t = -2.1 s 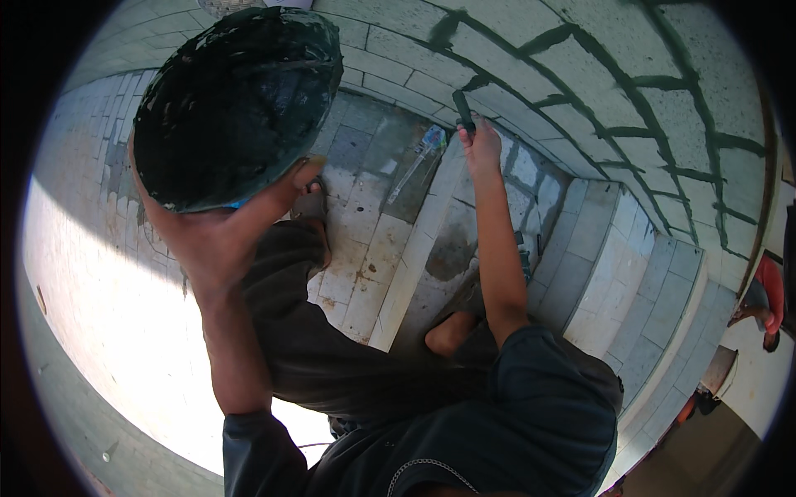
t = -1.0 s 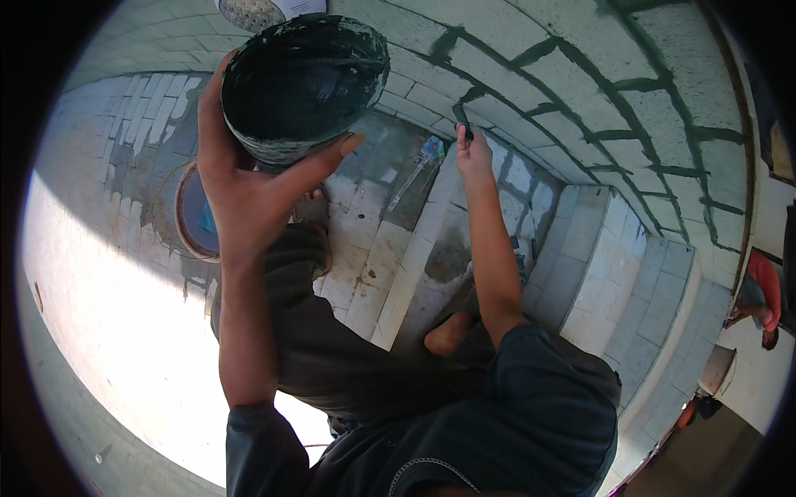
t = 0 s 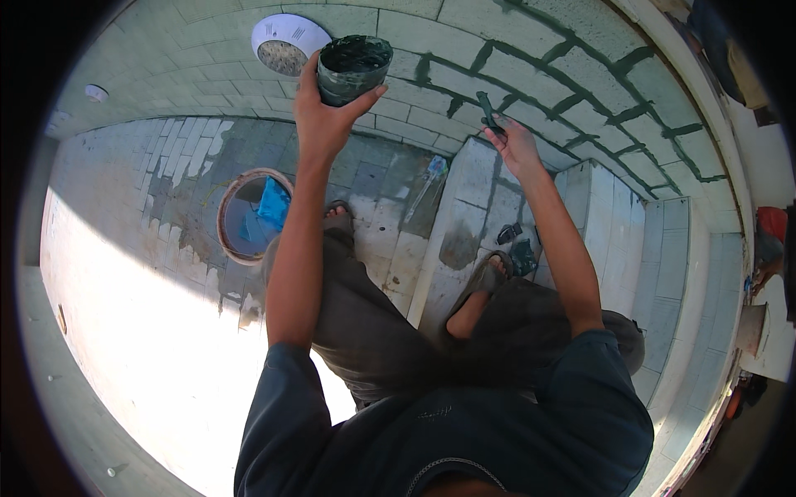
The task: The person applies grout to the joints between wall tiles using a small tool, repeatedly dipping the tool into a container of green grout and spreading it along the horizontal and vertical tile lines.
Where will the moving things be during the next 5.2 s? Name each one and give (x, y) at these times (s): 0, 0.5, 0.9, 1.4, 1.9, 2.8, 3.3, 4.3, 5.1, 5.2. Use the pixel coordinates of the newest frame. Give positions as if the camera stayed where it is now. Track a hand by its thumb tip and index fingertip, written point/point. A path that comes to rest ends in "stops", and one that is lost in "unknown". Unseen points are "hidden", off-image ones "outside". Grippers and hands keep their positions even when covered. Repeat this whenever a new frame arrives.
plastic cup of green grout: (353, 70) (422, 124) (473, 243) (495, 249) (492, 251) (492, 246) (452, 58) (324, 41) (335, 40) (326, 43)
small grout-covered spatula: (489, 112) (528, 136) (528, 251) (524, 252) (512, 251) (513, 254) (603, 150) (527, 151) (518, 157) (516, 155)
left hand: (381, 90)/(333, 53) (434, 157)/(403, 98) (472, 273)/(473, 213) (487, 279)/(496, 223) (485, 280)/(493, 222) (489, 275)/(491, 216) (485, 90)/(428, 38) (357, 35)/(307, 35) (368, 36)/(320, 34) (362, 38)/(315, 37)
right hand: (496, 116)/(490, 115) (541, 154)/(538, 137) (549, 259)/(542, 244) (541, 257)/(532, 242) (537, 263)/(524, 252) (528, 265)/(515, 251) (607, 170)/(603, 152) (516, 153)/(531, 150) (512, 163)/(518, 160) (509, 161)/(516, 159)

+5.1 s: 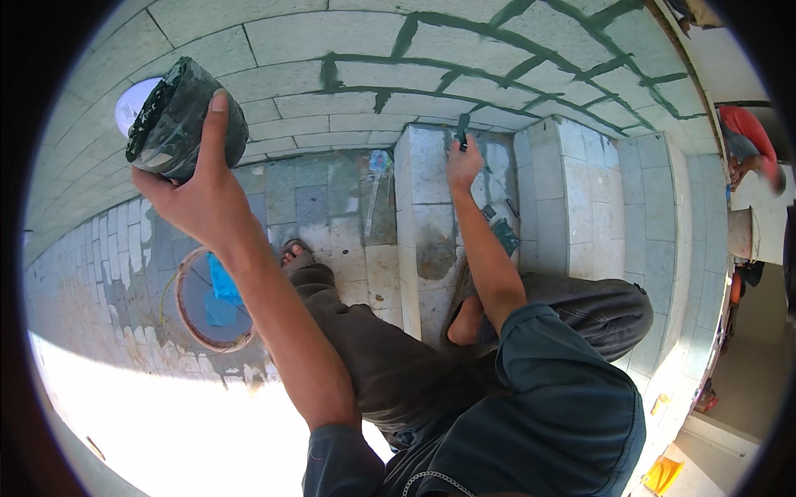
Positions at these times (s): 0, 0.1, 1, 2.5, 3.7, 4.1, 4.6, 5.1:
plastic cup of green grout: (184, 121) (175, 132) (174, 133) (177, 131) (160, 153) (146, 176) (145, 180) (163, 157)
small grout-covered spatula: (463, 129) (460, 129) (467, 126) (485, 121) (454, 143) (441, 137) (414, 128) (464, 126)
left hand: (225, 94)/(165, 118) (217, 101)/(160, 126) (212, 103)/(158, 129) (218, 105)/(161, 128) (194, 133)/(145, 151) (178, 146)/(128, 166) (169, 151)/(127, 170) (186, 134)/(141, 154)
right hand: (457, 138)/(463, 133) (454, 138)/(461, 133) (474, 122)/(470, 122) (492, 126)/(488, 126) (457, 141)/(457, 138) (445, 132)/(453, 130) (416, 130)/(422, 127) (458, 126)/(464, 122)

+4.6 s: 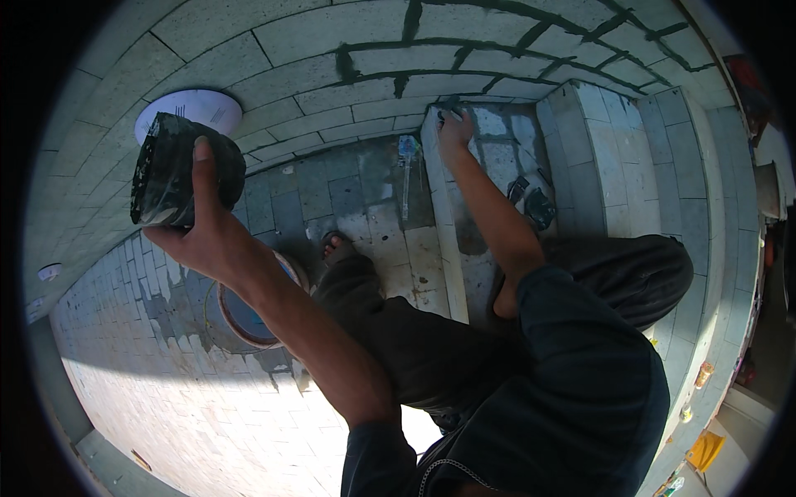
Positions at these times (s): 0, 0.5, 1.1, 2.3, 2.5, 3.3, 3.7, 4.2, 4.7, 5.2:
plastic cup of green grout: (184, 171) (200, 147) (188, 167) (200, 153) (197, 159) (205, 152) (214, 141) stops
small grout-covered spatula: (448, 107) (497, 101) (464, 109) (480, 111) (445, 114) (501, 105) (500, 112) (493, 106) (508, 116) (462, 114)
left hand: (207, 140)/(164, 167) (223, 121)/(176, 149) (213, 135)/(168, 162) (224, 123)/(177, 148) (220, 130)/(173, 154) (227, 124)/(177, 148) (235, 117)/(183, 139) (244, 110)/(190, 131) stops
right hand: (450, 108)/(455, 105) (491, 101)/(497, 97) (461, 112)/(464, 108) (472, 111)/(471, 108) (445, 119)/(444, 116) (499, 108)/(504, 104) (496, 116)/(498, 113) (492, 106)/(491, 103) (509, 117)/(508, 116) (456, 112)/(455, 109)

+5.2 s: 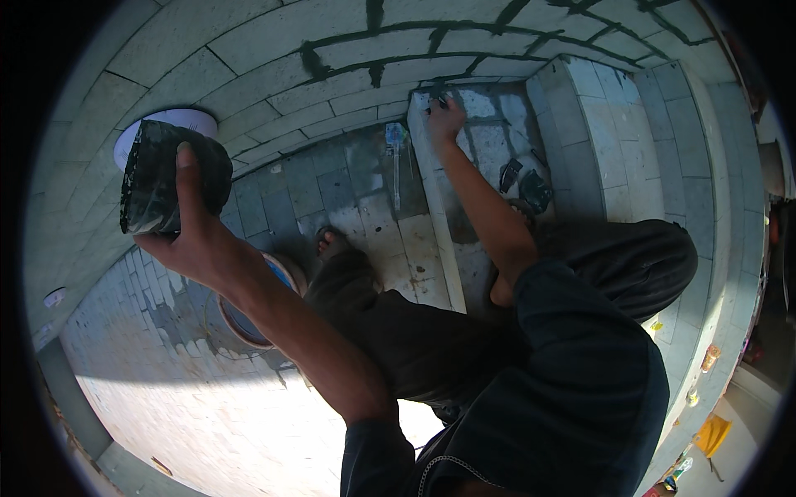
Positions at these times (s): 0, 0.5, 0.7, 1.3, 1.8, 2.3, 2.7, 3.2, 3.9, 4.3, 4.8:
plastic cup of green grout: (173, 176) (169, 182) (173, 175) (307, 101) (406, 111) (453, 120) (456, 119) (445, 122) (374, 85) (276, 123) (214, 137)
small grout-covered spatula: (440, 98) (479, 87) (490, 90) (402, 40) (438, 92) (493, 130) (495, 94) (463, 107) (519, 14) (496, 112) (463, 92)
left hand: (190, 147)/(148, 171) (186, 153)/(147, 179) (191, 148)/(149, 177) (339, 136)/(247, 81) (410, 156)/(378, 65) (443, 162)/(448, 77) (445, 161)/(440, 76) (437, 150)/(434, 73) (397, 107)/(346, 57) (330, 135)/(235, 113) (264, 126)/(181, 136)
right hand: (434, 97)/(432, 95) (475, 88)/(477, 85) (487, 91)/(489, 88) (452, 70)/(429, 35) (470, 124)/(449, 101) (516, 142)/(491, 120) (517, 111)/(495, 89) (479, 127)/(465, 112) (550, 37)/(528, 25) (500, 114)/(499, 107) (453, 96)/(463, 92)

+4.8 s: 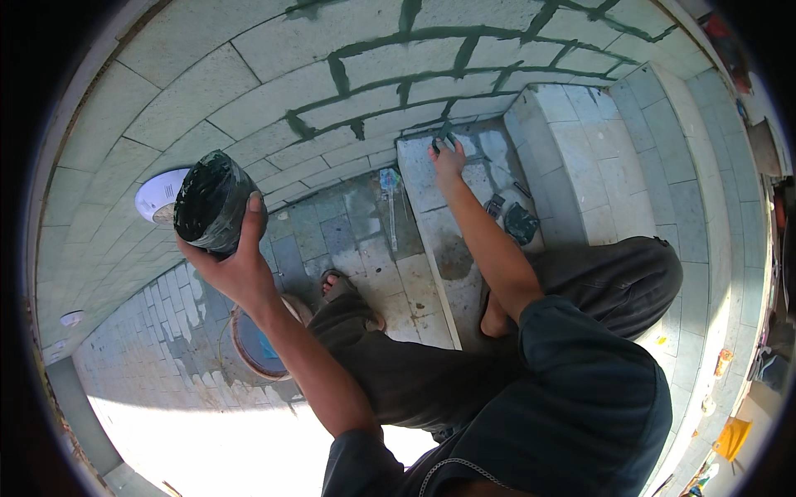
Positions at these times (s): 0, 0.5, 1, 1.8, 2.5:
plastic cup of green grout: (218, 204) (226, 201) (227, 201) (234, 192) (234, 202)
small grout-covered spatula: (445, 134) (431, 137) (431, 142) (462, 127) (404, 146)
left hand: (254, 195)/(192, 201) (258, 196)/(199, 201) (263, 196)/(204, 196) (271, 189)/(212, 189) (279, 199)/(207, 190)
right hand: (436, 139)/(445, 134) (421, 141)/(429, 135) (434, 147)/(437, 139) (467, 129)/(468, 125) (410, 147)/(409, 142)

